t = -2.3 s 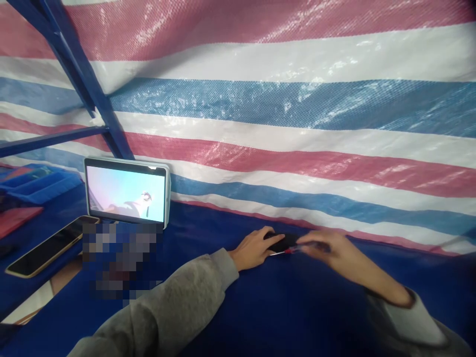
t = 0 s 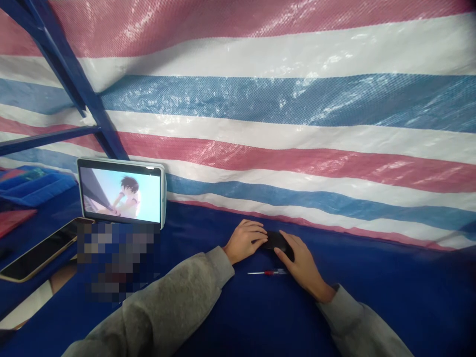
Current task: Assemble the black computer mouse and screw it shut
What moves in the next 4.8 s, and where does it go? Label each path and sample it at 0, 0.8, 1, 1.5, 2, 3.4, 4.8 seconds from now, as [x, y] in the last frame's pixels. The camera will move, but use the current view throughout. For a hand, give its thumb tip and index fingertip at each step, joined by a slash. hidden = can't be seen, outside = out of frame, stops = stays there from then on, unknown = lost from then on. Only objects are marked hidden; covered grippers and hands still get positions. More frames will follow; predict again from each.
small red and clear screwdriver: [270, 273] [270, 273] [270, 273] [270, 273] [270, 273] [293, 224] [302, 229]
left hand: [268, 239]/[269, 242] [269, 239]/[269, 240] [268, 240]/[269, 241] [270, 241]/[275, 236] [271, 237]/[273, 225] [275, 249]/[279, 236] [274, 254]/[282, 237]
right hand: [277, 248]/[279, 232] [277, 248]/[279, 232] [278, 248]/[279, 232] [278, 248]/[279, 232] [284, 250]/[281, 230] [298, 219]/[295, 225] [301, 216]/[299, 222]

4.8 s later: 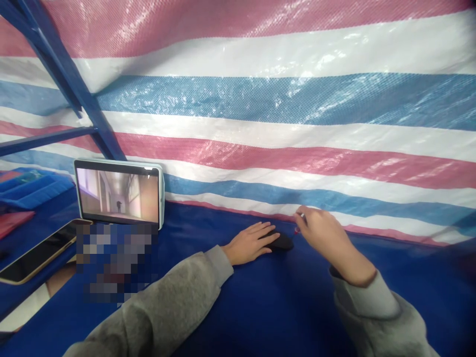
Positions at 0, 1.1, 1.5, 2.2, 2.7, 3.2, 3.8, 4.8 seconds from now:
black computer mouse body: [277, 242] [280, 244] [280, 242] [286, 245] [284, 242] stops
left hand: [272, 252]/[280, 235] [273, 253]/[280, 236] [273, 253]/[280, 236] [276, 254]/[288, 241] [274, 251]/[285, 239] stops
right hand: [298, 214]/[296, 219] [300, 217]/[289, 208] [300, 219]/[287, 208] [308, 223]/[296, 213] [305, 221]/[292, 213] [303, 216]/[298, 220] [305, 218]/[299, 222] [303, 218]/[292, 216]

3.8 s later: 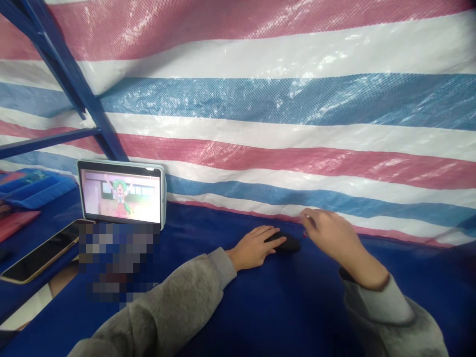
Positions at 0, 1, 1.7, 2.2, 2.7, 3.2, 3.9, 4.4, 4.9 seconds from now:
small red and clear screwdriver: [306, 231] hidden [303, 230] [303, 231] hidden hidden [306, 228] [293, 253] [273, 266]
black computer mouse body: [285, 243] [285, 243] [285, 243] [285, 243] [285, 243] [285, 242] [284, 243] [277, 240] [273, 239]
left hand: [275, 251]/[286, 239] [275, 251]/[286, 239] [275, 251]/[286, 239] [275, 251]/[286, 239] [275, 251]/[286, 240] [275, 251]/[287, 239] [275, 250]/[285, 239] [269, 246]/[281, 232] [268, 233]/[271, 226]
right hand: [307, 218]/[301, 222] [304, 219]/[294, 216] [304, 216]/[296, 212] [306, 217]/[295, 211] [305, 219]/[295, 212] [304, 217]/[296, 209] [309, 215]/[300, 207] [299, 251]/[282, 237] [285, 272]/[270, 263]

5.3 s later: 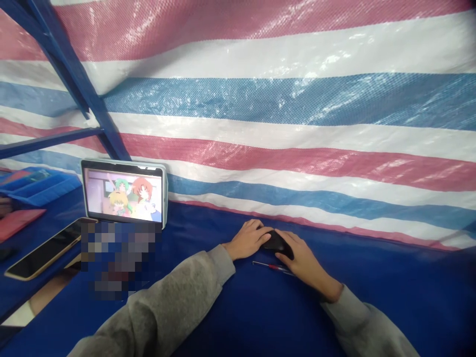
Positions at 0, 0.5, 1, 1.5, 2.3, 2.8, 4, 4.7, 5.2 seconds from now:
black mouse top shell: [277, 241] [276, 242] [279, 232] [279, 230] [276, 226] hidden hidden [276, 227] [276, 227]
small green and brown circuit board: hidden hidden [272, 248] [272, 248] [276, 242] [281, 235] [278, 231] [279, 234] [280, 239]
left hand: [270, 234]/[275, 230] [269, 259]/[276, 230] [267, 234]/[271, 225] [261, 228]/[266, 216] [274, 243]/[279, 236] [277, 240]/[281, 225] [273, 237]/[276, 221] [275, 241]/[279, 224] [274, 242]/[275, 233]
right hand: [277, 251]/[274, 231] [278, 251]/[278, 233] [284, 238]/[285, 224] [289, 235]/[289, 222] [290, 237]/[287, 226] [284, 240]/[285, 227] [286, 240]/[289, 225] [289, 239]/[287, 236] [291, 238]/[294, 257]

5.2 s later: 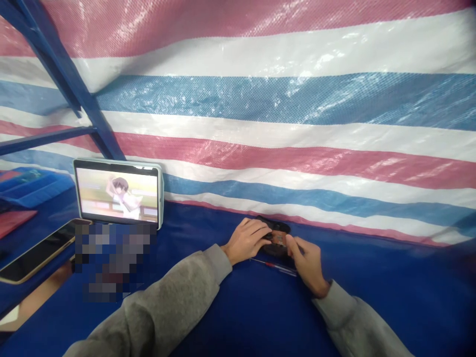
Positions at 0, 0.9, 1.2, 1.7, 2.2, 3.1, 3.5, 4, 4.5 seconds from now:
black computer mouse body: [274, 251] [275, 252] [275, 251] [275, 250] [275, 248] [273, 246] [273, 247] [274, 239] [273, 239]
black mouse top shell: [273, 225] [273, 225] [272, 228] [281, 225] [277, 231] [272, 241] [272, 241] [274, 235] hidden
small green and brown circuit board: [277, 238] [272, 247] [272, 246] [272, 246] [272, 246] hidden hidden hidden hidden
left hand: [271, 241]/[272, 232] [267, 249]/[266, 242] [269, 247]/[268, 240] [271, 245]/[269, 234] [270, 242]/[272, 220] [270, 257]/[273, 223] [269, 257]/[274, 224] [271, 246]/[270, 223] [271, 248]/[276, 232]
right hand: [287, 237]/[290, 255] [292, 236]/[287, 245] [285, 236]/[281, 227] [291, 231]/[290, 226] [288, 229]/[285, 223] [277, 251]/[270, 233] [277, 251]/[270, 234] [285, 246]/[275, 228] [286, 232]/[283, 232]

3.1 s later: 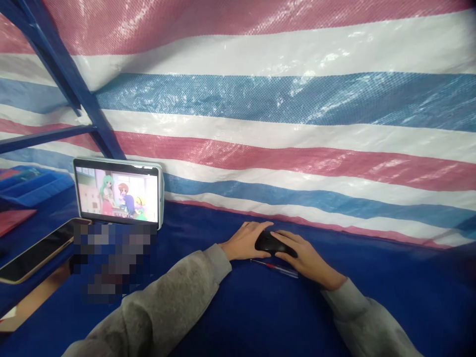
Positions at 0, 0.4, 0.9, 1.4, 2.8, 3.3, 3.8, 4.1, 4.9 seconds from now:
small red and clear screwdriver: [274, 267] [274, 267] [274, 267] [274, 267] [286, 224] [286, 225] [283, 227] [280, 229] [298, 220]
left hand: [271, 258]/[275, 224] [270, 258]/[275, 225] [272, 247]/[271, 224] [272, 249]/[277, 233] [268, 235]/[266, 232] [268, 234]/[265, 234] [268, 235]/[265, 234] [268, 235]/[265, 235] [274, 252]/[277, 233]
right hand: [278, 252]/[271, 234] [278, 253]/[271, 235] [286, 248]/[276, 229] [287, 234]/[284, 233] [293, 222]/[293, 226] [294, 222]/[294, 227] [290, 227]/[287, 227] [287, 230]/[284, 232] [300, 210]/[306, 219]

